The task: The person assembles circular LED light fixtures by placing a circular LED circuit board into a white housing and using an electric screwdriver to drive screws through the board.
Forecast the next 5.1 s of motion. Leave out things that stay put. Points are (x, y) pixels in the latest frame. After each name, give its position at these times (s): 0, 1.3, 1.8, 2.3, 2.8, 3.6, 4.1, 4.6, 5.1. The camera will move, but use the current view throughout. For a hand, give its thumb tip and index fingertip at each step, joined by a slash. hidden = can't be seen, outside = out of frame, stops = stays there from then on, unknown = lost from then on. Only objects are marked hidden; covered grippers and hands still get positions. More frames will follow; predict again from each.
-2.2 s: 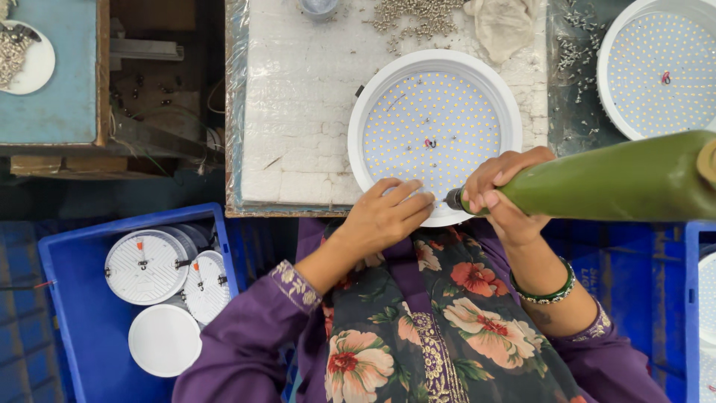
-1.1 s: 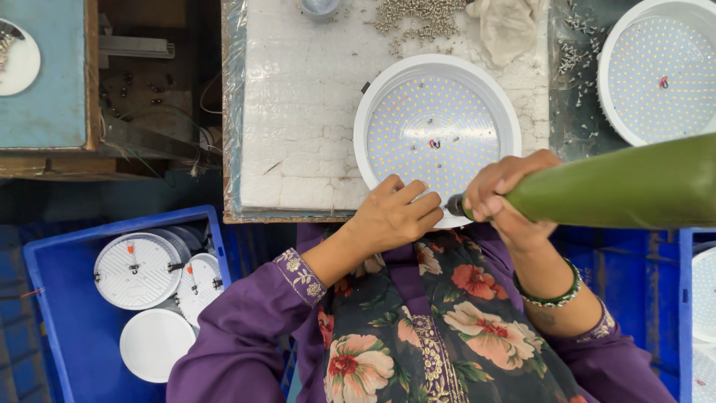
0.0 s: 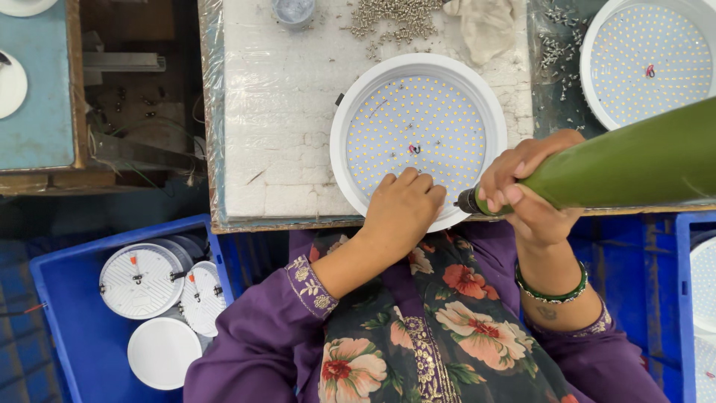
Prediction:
green electric screwdriver: (599, 171) (599, 199) (585, 208) (569, 210) (567, 204) (557, 189) (550, 185) (606, 139) (640, 140)
left hand: (435, 207)/(432, 200) (436, 208)/(436, 183) (433, 209)/(435, 178) (415, 208)/(434, 179) (417, 244)/(427, 199) (415, 219)/(415, 214) (414, 230)/(417, 215) (343, 77)/(341, 62) (374, 52)/(368, 47)
right hand: (506, 184)/(527, 171) (528, 206)/(544, 190) (499, 209)/(520, 191) (473, 203)/(500, 190) (467, 202)/(493, 190) (477, 189)/(500, 182) (480, 196)/(501, 183) (546, 145)/(571, 126) (562, 156)/(583, 142)

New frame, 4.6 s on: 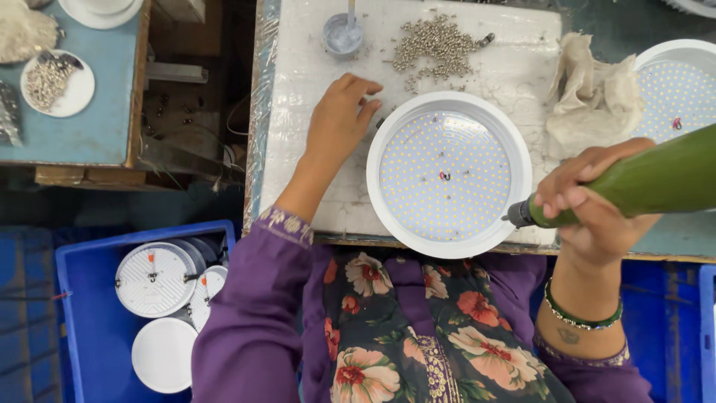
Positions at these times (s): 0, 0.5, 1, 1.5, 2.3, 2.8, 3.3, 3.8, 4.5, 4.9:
green electric screwdriver: (632, 186) (665, 190) (696, 185) (687, 186) (644, 110) (637, 109) (667, 99) (651, 88) (614, 124) (594, 134)
small silver screw: hidden hidden (496, 205) (508, 198) hidden hidden (513, 155) hidden hidden hidden
left hand: (379, 102)/(378, 88) (408, 80)/(403, 75) (482, 206)/(482, 192) (496, 194)/(497, 165) (493, 153)/(510, 119) (488, 148)/(503, 119) (399, 76)/(398, 62) (404, 98)/(401, 91) (437, 183)/(432, 153) (431, 181)/(427, 155)
right hand: (573, 186)/(599, 170) (587, 197)/(608, 186) (595, 188)/(616, 172) (597, 183)/(628, 167) (552, 116)/(572, 112) (543, 121)/(565, 114) (577, 115)/(601, 102) (544, 125)/(564, 111) (515, 149)/(534, 135) (512, 149)/(532, 135)

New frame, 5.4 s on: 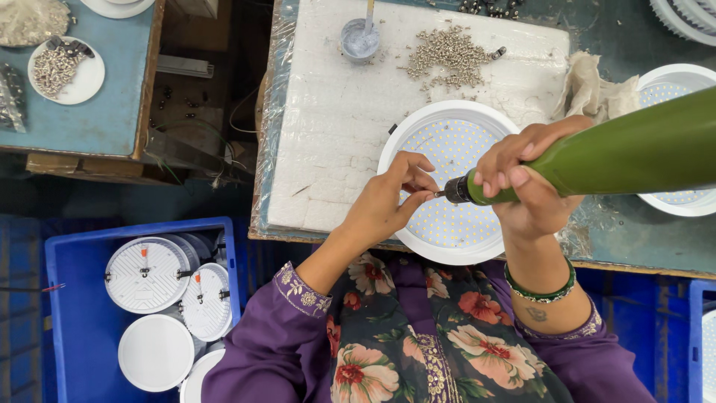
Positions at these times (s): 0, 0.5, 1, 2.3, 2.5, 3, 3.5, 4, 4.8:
green electric screwdriver: (593, 159) (580, 146) (519, 145) (476, 133) (475, 134) (516, 130) (674, 122) (625, 119) (583, 148)
small silver screw: (436, 195) (422, 189) hidden hidden hidden hidden (398, 191) stops
left hand: (431, 194)/(426, 167) (415, 190)/(413, 169) (389, 189)/(393, 172) (387, 174)/(380, 169) (387, 173)/(380, 169) (386, 176)/(379, 171) (393, 152)/(376, 143) (398, 152)/(385, 134) (399, 161)/(389, 139)
right hand: (521, 165)/(537, 154) (477, 165)/(499, 146) (419, 169)/(435, 156) (396, 174)/(410, 157) (397, 175)/(411, 158) (425, 168)/(442, 152) (573, 134)/(593, 126) (525, 144)/(544, 131) (513, 155)/(531, 145)

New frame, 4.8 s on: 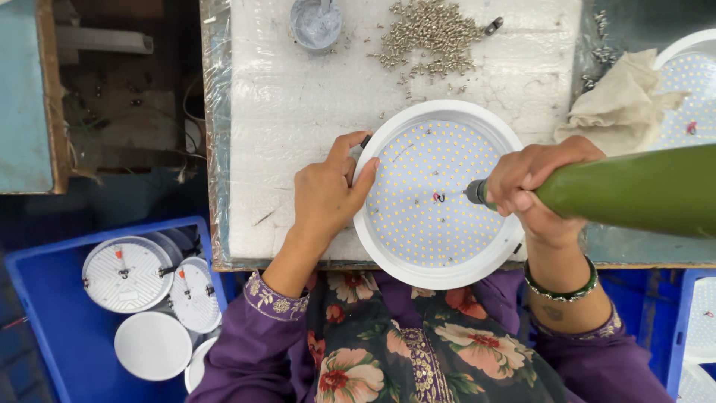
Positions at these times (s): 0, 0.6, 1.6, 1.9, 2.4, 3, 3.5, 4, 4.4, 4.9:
green electric screwdriver: (604, 190) (606, 203) (569, 152) (558, 166) (535, 141) (518, 142) (558, 162) (570, 202) (554, 200) (530, 201)
round white LED light fixture: (441, 195) (445, 193) (434, 198) (433, 196) (427, 189) (423, 183) (432, 194) (438, 197) (435, 195) (428, 189)
left hand: (375, 163)/(362, 135) (377, 167)/(364, 139) (377, 167)/(365, 140) (377, 168)/(365, 142) (377, 165)/(366, 139) (377, 165)/(366, 138) (378, 161)/(365, 136) (379, 154)/(368, 129) (380, 153)/(369, 128) (376, 146)/(368, 127)
right hand: (514, 186)/(537, 174) (512, 195)/(535, 180) (492, 153)/(518, 139) (490, 143)/(521, 135) (497, 158)/(507, 138) (470, 157)/(487, 141) (464, 164)/(490, 146) (481, 196)/(512, 181) (475, 191)/(501, 182) (452, 188)/(483, 177)

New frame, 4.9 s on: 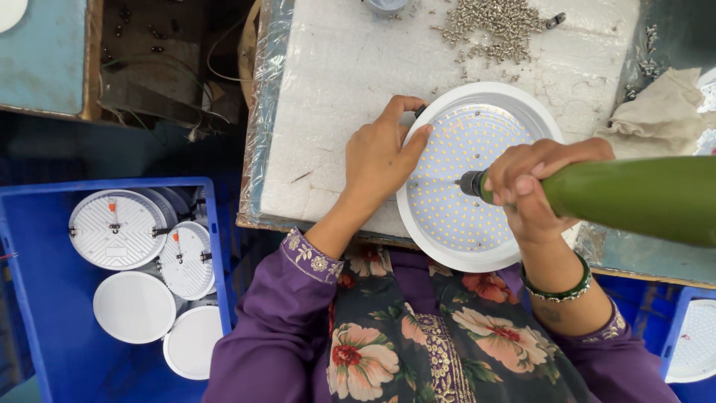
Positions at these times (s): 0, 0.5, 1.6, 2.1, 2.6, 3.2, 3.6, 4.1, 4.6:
green electric screwdriver: (604, 193) (629, 208) (620, 320) (594, 346) (674, 252) (684, 117) (701, 85) (669, 30) (658, 23)
round white LED light fixture: (481, 176) (489, 184) (483, 181) (481, 173) (496, 181) (493, 174) (493, 173) (489, 169) (489, 166)
left hand: (427, 128)/(419, 108) (431, 133)/(423, 107) (427, 129)/(419, 110) (427, 128)/(419, 105) (433, 124)/(422, 101) (432, 118)/(419, 98) (434, 120)/(420, 100) (429, 117)/(422, 97) (429, 115)/(424, 91)
right hand: (519, 173)/(551, 166) (563, 192)/(593, 187) (555, 283)/(593, 278) (533, 294)/(548, 294) (613, 235)/(650, 235) (581, 123)/(611, 115) (629, 86)/(659, 80) (589, 37)/(606, 39) (580, 20)/(589, 33)

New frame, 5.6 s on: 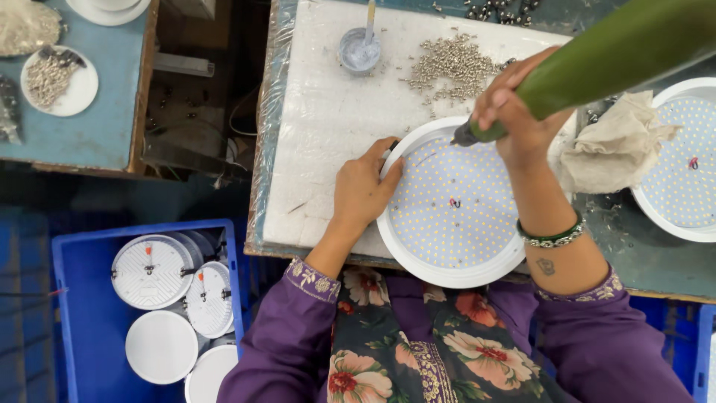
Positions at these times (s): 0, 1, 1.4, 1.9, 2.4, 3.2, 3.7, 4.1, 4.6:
round white LED light fixture: (458, 200) (472, 229) (507, 235) outside outside outside outside hidden hidden
round white LED light fixture: (688, 161) (688, 161) (688, 161) (688, 161) (688, 161) (695, 179) (653, 177) (456, 221) (469, 224)
left hand: (401, 163)/(396, 142) (407, 179)/(395, 158) (407, 177)/(405, 153) (433, 187)/(432, 172) (439, 188)/(434, 179) (430, 199)/(426, 190) (411, 201)/(409, 191) (379, 222)/(372, 190) (427, 232)/(420, 196)
right hand: (499, 91)/(517, 86) (499, 291)/(548, 224) (512, 280)/(529, 268) (590, 22)/(624, 6) outside (670, 229)/(702, 232) (708, 253)/(708, 263) (503, 275)/(515, 251) (607, 220)/(637, 205)

